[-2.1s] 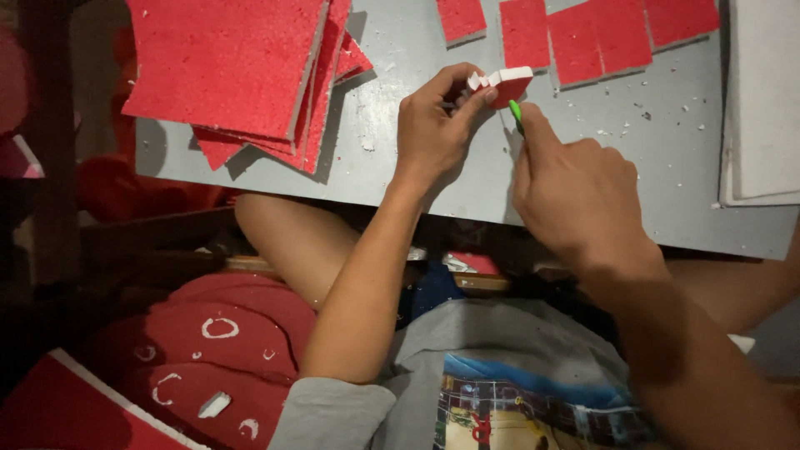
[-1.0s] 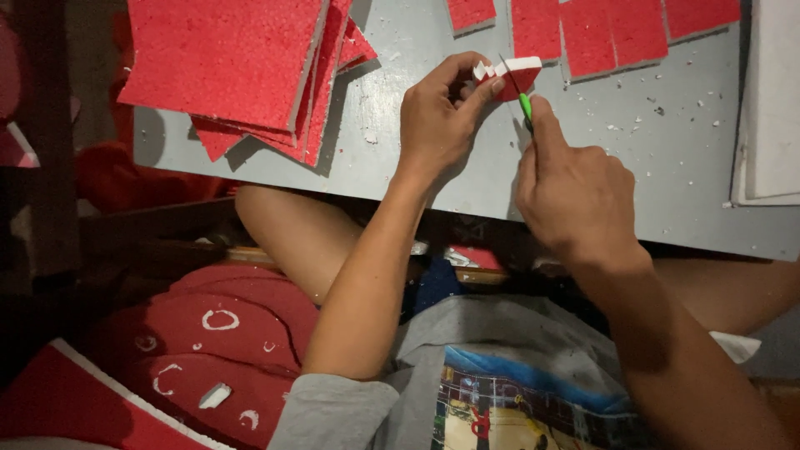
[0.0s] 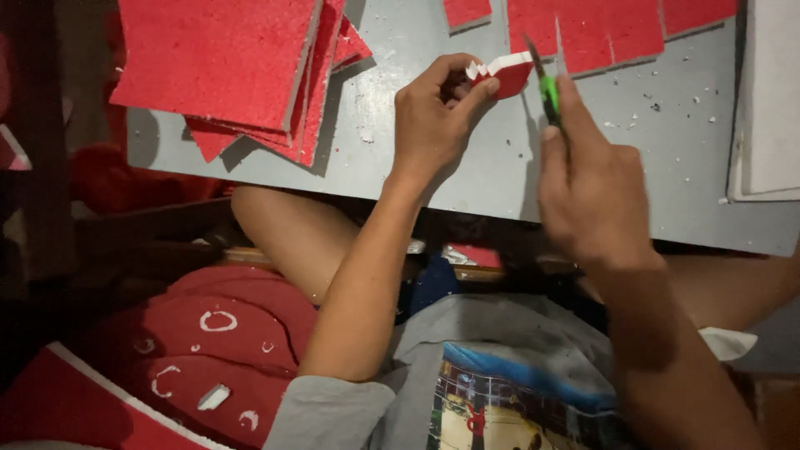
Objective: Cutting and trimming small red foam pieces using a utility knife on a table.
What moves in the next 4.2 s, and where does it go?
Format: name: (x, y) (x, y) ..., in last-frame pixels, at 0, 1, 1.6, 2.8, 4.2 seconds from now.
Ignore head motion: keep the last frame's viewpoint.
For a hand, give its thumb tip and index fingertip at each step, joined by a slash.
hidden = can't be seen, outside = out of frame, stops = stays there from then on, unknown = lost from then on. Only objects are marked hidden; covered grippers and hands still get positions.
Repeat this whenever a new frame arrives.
green utility knife: (549, 93) (519, 103) (556, 132) (586, 68) (517, 94)
left hand: (492, 85)/(482, 74) (495, 90)/(486, 79) (493, 90)/(485, 79) (497, 89)/(491, 69) (490, 67)/(482, 62)
right hand: (553, 133)/(558, 74) (535, 138)/(517, 109) (568, 162)/(555, 120) (557, 87)/(557, 114) (524, 130)/(524, 82)

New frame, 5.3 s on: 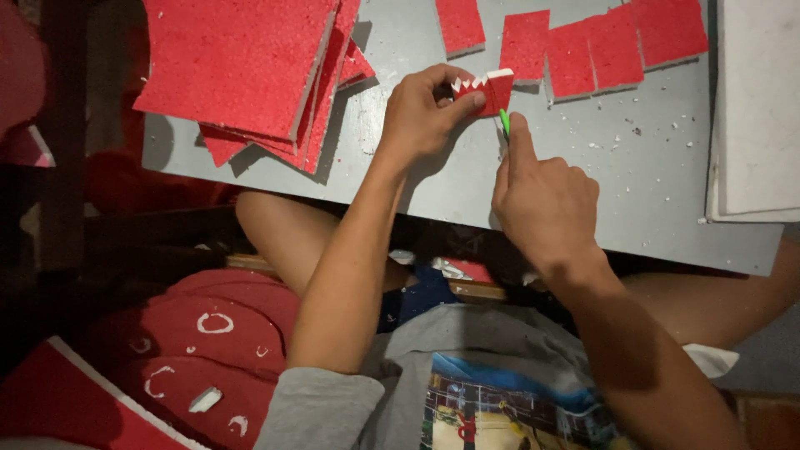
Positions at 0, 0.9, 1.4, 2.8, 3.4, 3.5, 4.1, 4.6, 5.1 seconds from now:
green utility knife: (505, 121) (497, 106) (554, 154) (513, 124) (506, 118) (508, 121) (501, 118) (498, 117) (491, 110)
right hand: (509, 159)/(517, 117) (520, 148)/(524, 141) (566, 190)/(568, 168) (515, 142)/(508, 171) (509, 137)/(493, 155) (512, 139)/(494, 155) (505, 135)/(490, 156) (507, 133)/(490, 158) (500, 128)/(502, 156)

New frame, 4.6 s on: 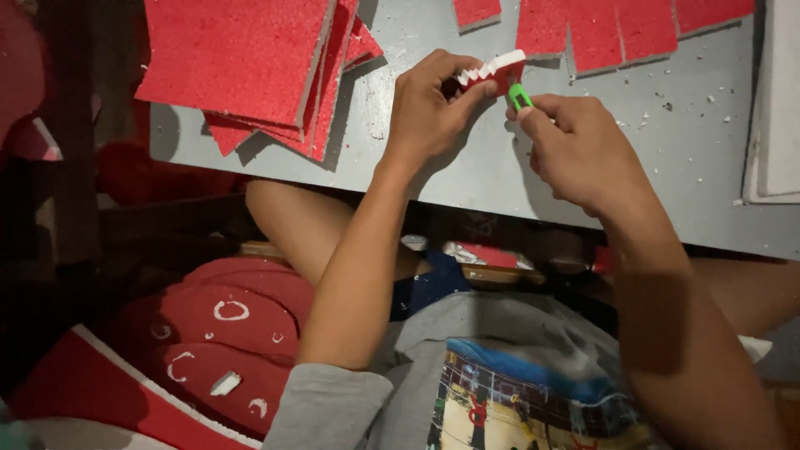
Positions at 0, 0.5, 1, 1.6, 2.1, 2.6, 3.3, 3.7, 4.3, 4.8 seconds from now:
green utility knife: (519, 98) (511, 90) (567, 51) (510, 25) (585, 148) (520, 93) (522, 101) (512, 76) (518, 89) (514, 86)
red foam piece with jagged edge: (495, 74) (493, 73) (496, 88) (463, 58) (492, 67) (488, 70) stops
left hand: (493, 84)/(484, 73) (495, 86)/(483, 74) (494, 93)/(489, 78) (448, 66)/(455, 58) (485, 67)/(488, 62) (486, 64)/(485, 64) (490, 70)/(483, 66) (490, 75)/(483, 71) (493, 80)/(480, 76) (496, 81)/(482, 82)
right hand: (528, 115)/(510, 142) (520, 109)/(522, 139) (529, 73)/(529, 47) (498, 46)/(513, 44) (588, 175)/(554, 162) (523, 125)/(522, 86) (530, 132)/(524, 101) (526, 103)/(526, 98) (536, 117)/(540, 130) (534, 115)/(533, 126)

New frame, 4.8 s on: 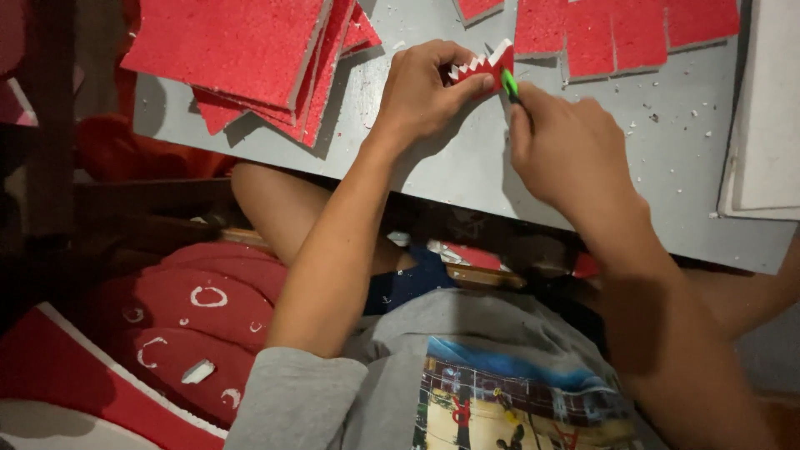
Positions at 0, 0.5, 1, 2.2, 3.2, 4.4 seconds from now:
green utility knife: (510, 84) (509, 98) (505, 107) (576, 96) (509, 111) (504, 126)
red foam piece with jagged edge: (485, 70) (486, 70) (485, 71) (469, 60) (467, 78) (469, 81)
left hand: (492, 78)/(479, 78) (493, 81)/(481, 81) (490, 79)/(478, 73) (464, 69)/(487, 9) (474, 75)/(483, 63) (476, 76)/(481, 65)
right hand: (528, 114)/(526, 126) (520, 127)/(521, 135) (518, 131)/(521, 152) (579, 126)/(572, 122) (515, 141)/(515, 101) (516, 161)/(513, 125)

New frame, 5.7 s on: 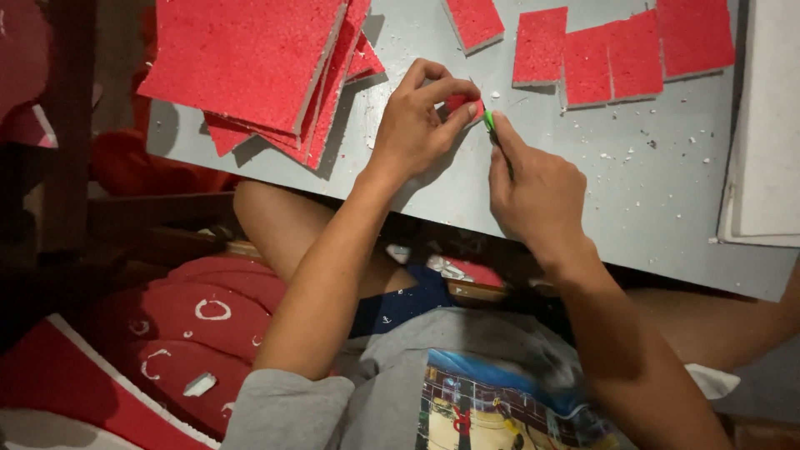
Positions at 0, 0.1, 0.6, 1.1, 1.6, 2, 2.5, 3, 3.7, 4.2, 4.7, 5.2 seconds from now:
green utility knife: (490, 122) (491, 129) (502, 141) (497, 138) (491, 134) (501, 145) (493, 143) (490, 146) (528, 113) (564, 116) (577, 111) (499, 149)
red foam piece with jagged edge: (464, 108) (463, 109) (465, 115) (463, 111) (465, 113) (461, 117) (461, 117) (460, 118) (459, 107) (457, 98) (454, 88) (454, 90)
left hand: (475, 105)/(478, 99) (475, 107)/(475, 99) (474, 114)/(476, 105) (473, 114)/(477, 105) (475, 115)/(476, 103) (475, 117)/(478, 106) (474, 116)/(477, 107) (474, 116)/(476, 107) (460, 112)/(458, 78) (493, 94)/(482, 74) (509, 166)/(506, 153) (467, 117)/(444, 81)
right hand: (502, 154)/(495, 117) (504, 163)/(498, 123) (505, 174)/(507, 130) (512, 175)/(504, 133) (502, 173)/(498, 131) (508, 178)/(508, 138) (504, 178)/(501, 137) (501, 182)/(497, 140) (530, 140)/(520, 129) (562, 133)/(550, 136) (570, 127)/(556, 128) (506, 164)/(503, 164)

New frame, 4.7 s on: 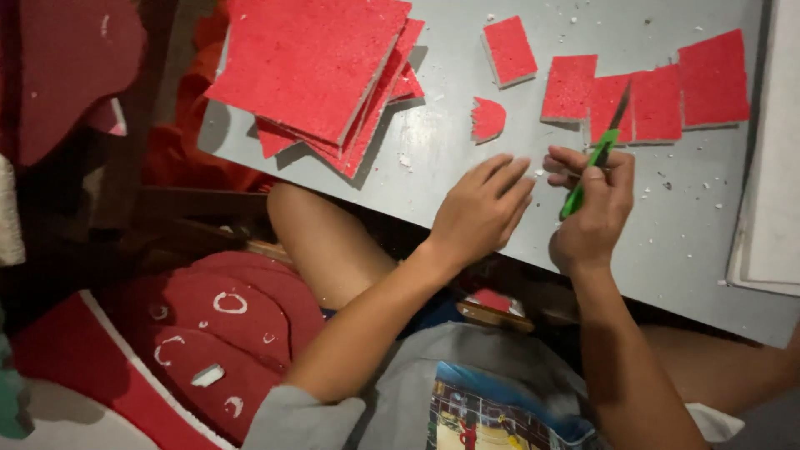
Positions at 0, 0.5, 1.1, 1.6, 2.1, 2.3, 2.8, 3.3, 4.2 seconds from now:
green utility knife: (601, 151) (526, 179) (596, 180) (595, 148) (605, 185) (610, 190) (549, 183) (526, 174) (537, 170)
red foam piece with jagged edge: (488, 120) (487, 121) (475, 107) (466, 96) stops
small red foam rectangle: (510, 51) (510, 51) (525, 51) (534, 145) (516, 158) (534, 148) (553, 134) (529, 138) (490, 144)
left hand: (532, 195)/(530, 183) (496, 147)/(479, 113) (525, 83)/(506, 11) (497, 193)/(533, 125) (512, 195)/(495, 153) (513, 181)/(513, 134) (507, 154)/(495, 129) (510, 154)/(503, 135) (506, 154)/(500, 139)
right hand: (594, 164)/(580, 165) (532, 193)/(527, 192) (593, 202)/(583, 200) (594, 163)/(581, 162) (593, 197)/(585, 198) (596, 201)/(591, 198) (545, 211)/(549, 177) (526, 204)/(528, 162) (539, 206)/(541, 163)

